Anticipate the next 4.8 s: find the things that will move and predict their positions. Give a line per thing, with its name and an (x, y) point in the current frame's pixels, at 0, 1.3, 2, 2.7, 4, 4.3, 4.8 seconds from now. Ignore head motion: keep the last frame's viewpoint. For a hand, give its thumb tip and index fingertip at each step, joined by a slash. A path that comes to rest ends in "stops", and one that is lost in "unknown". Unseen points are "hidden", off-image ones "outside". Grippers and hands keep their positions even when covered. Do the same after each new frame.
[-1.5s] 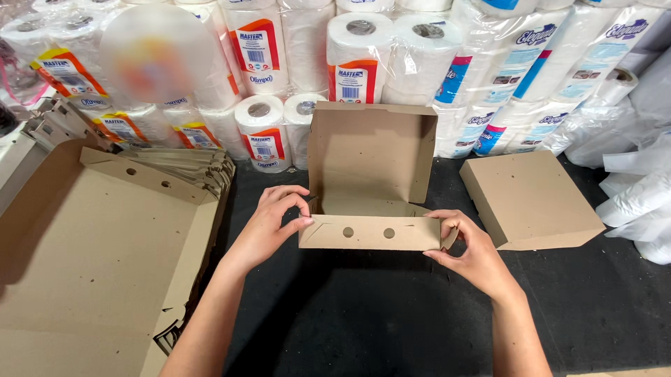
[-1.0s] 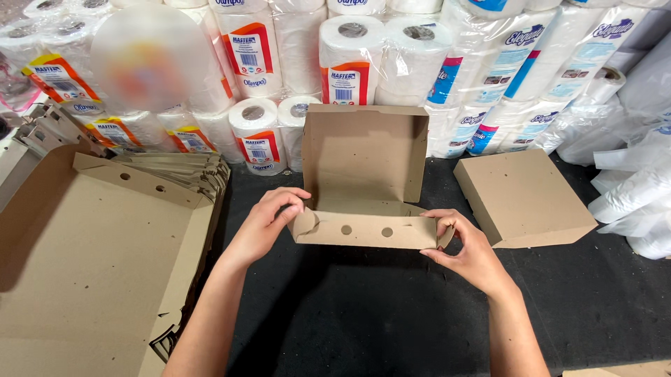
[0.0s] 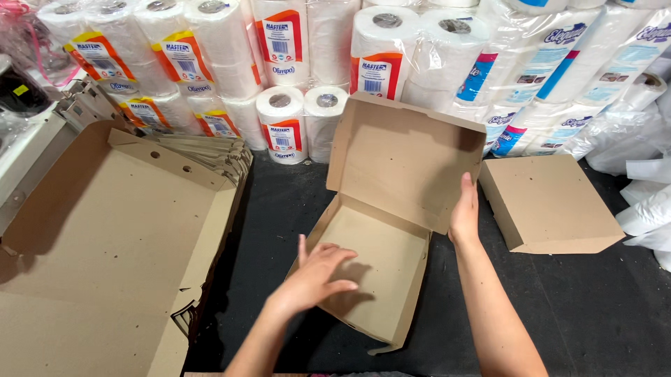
brown cardboard pizza box: (386, 215) (416, 217) (418, 216) (346, 220) stops
left hand: (359, 288)/(358, 258) (378, 250)/(368, 257) (377, 248)/(367, 252) (299, 258)/(292, 264) (375, 266)/(373, 264) (374, 266)/(372, 264) (381, 275)/(375, 276)
right hand: (470, 175)/(465, 166) (409, 277)/(407, 265) (412, 271)/(406, 265) (391, 278)/(387, 276) (446, 270)/(442, 269) (459, 268)/(454, 270) (471, 265)/(487, 259)

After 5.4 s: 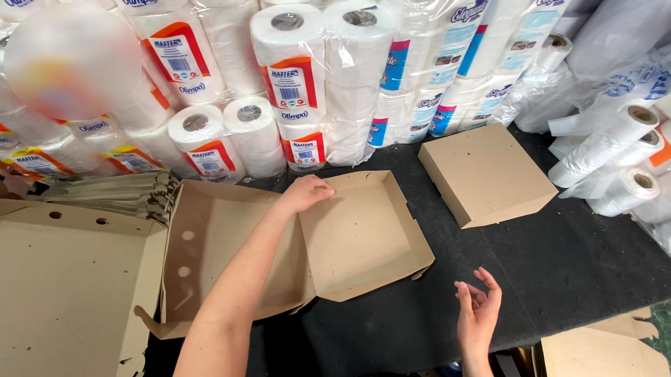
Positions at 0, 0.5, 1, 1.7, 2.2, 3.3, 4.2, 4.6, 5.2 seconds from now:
brown cardboard pizza box: (301, 243) (306, 227) (204, 184) (275, 235) (278, 242) (363, 229) (365, 234) stops
left hand: (333, 191)/(334, 193) (291, 157)/(310, 149) outside/(66, 159) (267, 302)/(251, 289) (278, 295)/(287, 302) (333, 299)/(336, 300) (268, 310)/(276, 305) (234, 327)/(250, 321) (250, 290)/(246, 273)
right hand: (465, 285)/(481, 271) (469, 265)/(483, 247) (391, 265)/(388, 241) (366, 292)/(372, 286) (373, 283)/(381, 281) (492, 247)/(494, 245) (347, 292)/(340, 299) (321, 353)/(309, 299) (449, 271)/(470, 255)

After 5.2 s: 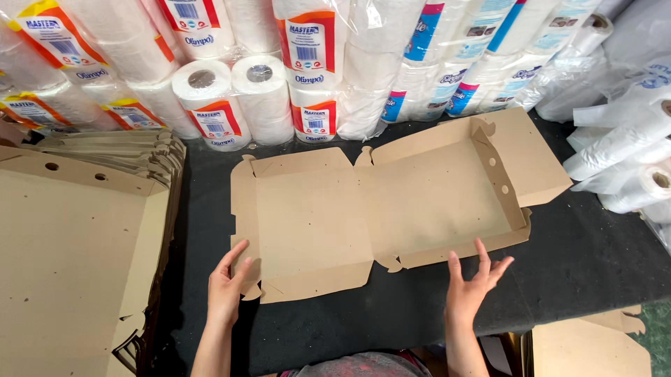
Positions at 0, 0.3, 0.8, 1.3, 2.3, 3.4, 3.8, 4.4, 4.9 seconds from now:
brown cardboard pizza box: (367, 213) (357, 214) (250, 229) outside (34, 285) stops
brown cardboard pizza box: (533, 155) (533, 155) (533, 155) (533, 155) (533, 155) (533, 155) (506, 156) (490, 181) (365, 232)
left hand: (250, 259)/(246, 242) (231, 279)/(229, 254) outside outside outside (345, 292)/(344, 274) (344, 293)/(338, 266) (348, 288)/(340, 259) (330, 233)/(351, 222)
right hand: (452, 255)/(476, 242) (459, 254)/(482, 233) (396, 220)/(415, 190) (168, 235)/(168, 197) (231, 300)/(225, 277) (508, 235)/(516, 230) (508, 173)/(499, 192) (490, 210)/(489, 211) (451, 222)/(437, 206)

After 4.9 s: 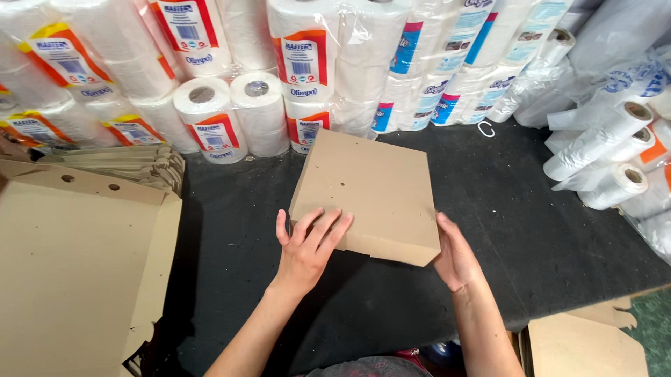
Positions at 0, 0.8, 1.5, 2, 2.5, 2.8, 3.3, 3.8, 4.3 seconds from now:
brown cardboard pizza box: (367, 196) (338, 203) (341, 193) (331, 202) stops
left hand: (330, 230)/(350, 217) (335, 229)/(345, 213) (350, 239)/(348, 230) (352, 255)/(354, 235) (349, 278)/(375, 243) (347, 280)/(372, 244) (346, 273)/(367, 235) (275, 249)/(274, 245) (298, 260)/(296, 271)
right hand: (441, 215)/(428, 204) (387, 222)/(383, 168) (384, 165)/(376, 135) (396, 206)/(393, 201) (394, 247)/(398, 254) (405, 238)/(405, 237) (411, 276)/(437, 252) (406, 268)/(427, 255) (405, 271)/(426, 257)

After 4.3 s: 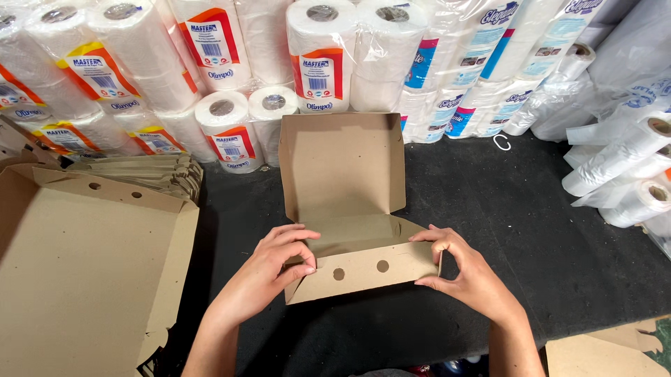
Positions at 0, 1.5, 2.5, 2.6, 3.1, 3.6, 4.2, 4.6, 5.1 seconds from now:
brown cardboard pizza box: (348, 215) (347, 220) (386, 215) (381, 213) (379, 207) (374, 212) (351, 217) (303, 224) (306, 224)
left hand: (313, 266)/(311, 276) (342, 333)/(342, 333) (339, 285)/(348, 280) (319, 279)/(331, 273) (325, 250)/(332, 250) (320, 251)/(330, 251) (289, 259)/(292, 258) (260, 289)/(257, 276) (364, 295)/(371, 259)
right hand: (418, 280)/(440, 267) (401, 174)/(411, 161) (478, 237)/(462, 225) (460, 234)/(446, 219) (369, 267)/(367, 259) (362, 266)/(358, 266) (406, 277)/(410, 256) (368, 275)/(365, 274) (408, 272)/(412, 266)

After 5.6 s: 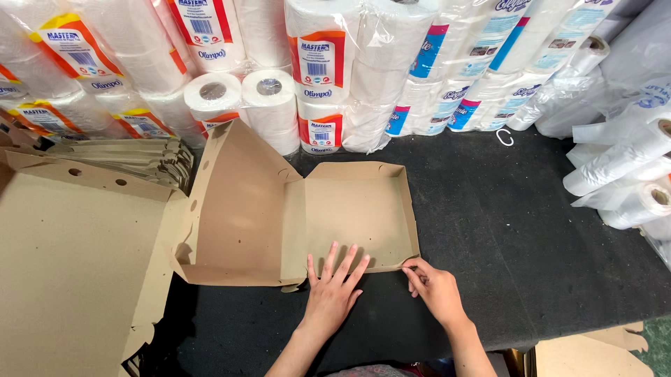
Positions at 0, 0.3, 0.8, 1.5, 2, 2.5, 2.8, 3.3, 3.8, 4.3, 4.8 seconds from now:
brown cardboard pizza box: (302, 225) (300, 226) (299, 225) (315, 225) (280, 177) (215, 175) (286, 209) (308, 217) (339, 223) (374, 229) (371, 228)
left hand: (359, 290)/(368, 257) (354, 286)/(367, 255) (359, 244)/(359, 212) (375, 157)/(367, 155) (190, 97)/(243, 75) outside/(58, 185) (170, 314)/(201, 264) (298, 274)/(313, 280) (358, 271)/(355, 277) (339, 299)/(329, 297) (256, 290)/(265, 282)
right hand: (405, 273)/(403, 269) (419, 269)/(414, 270) (433, 246)/(435, 236) (496, 285)/(497, 271) (438, 256)/(428, 235) (292, 310)/(286, 259) (343, 275)/(339, 267) (370, 266)/(373, 266) (411, 267)/(412, 267) (421, 287)/(423, 271) (333, 283)/(334, 282)

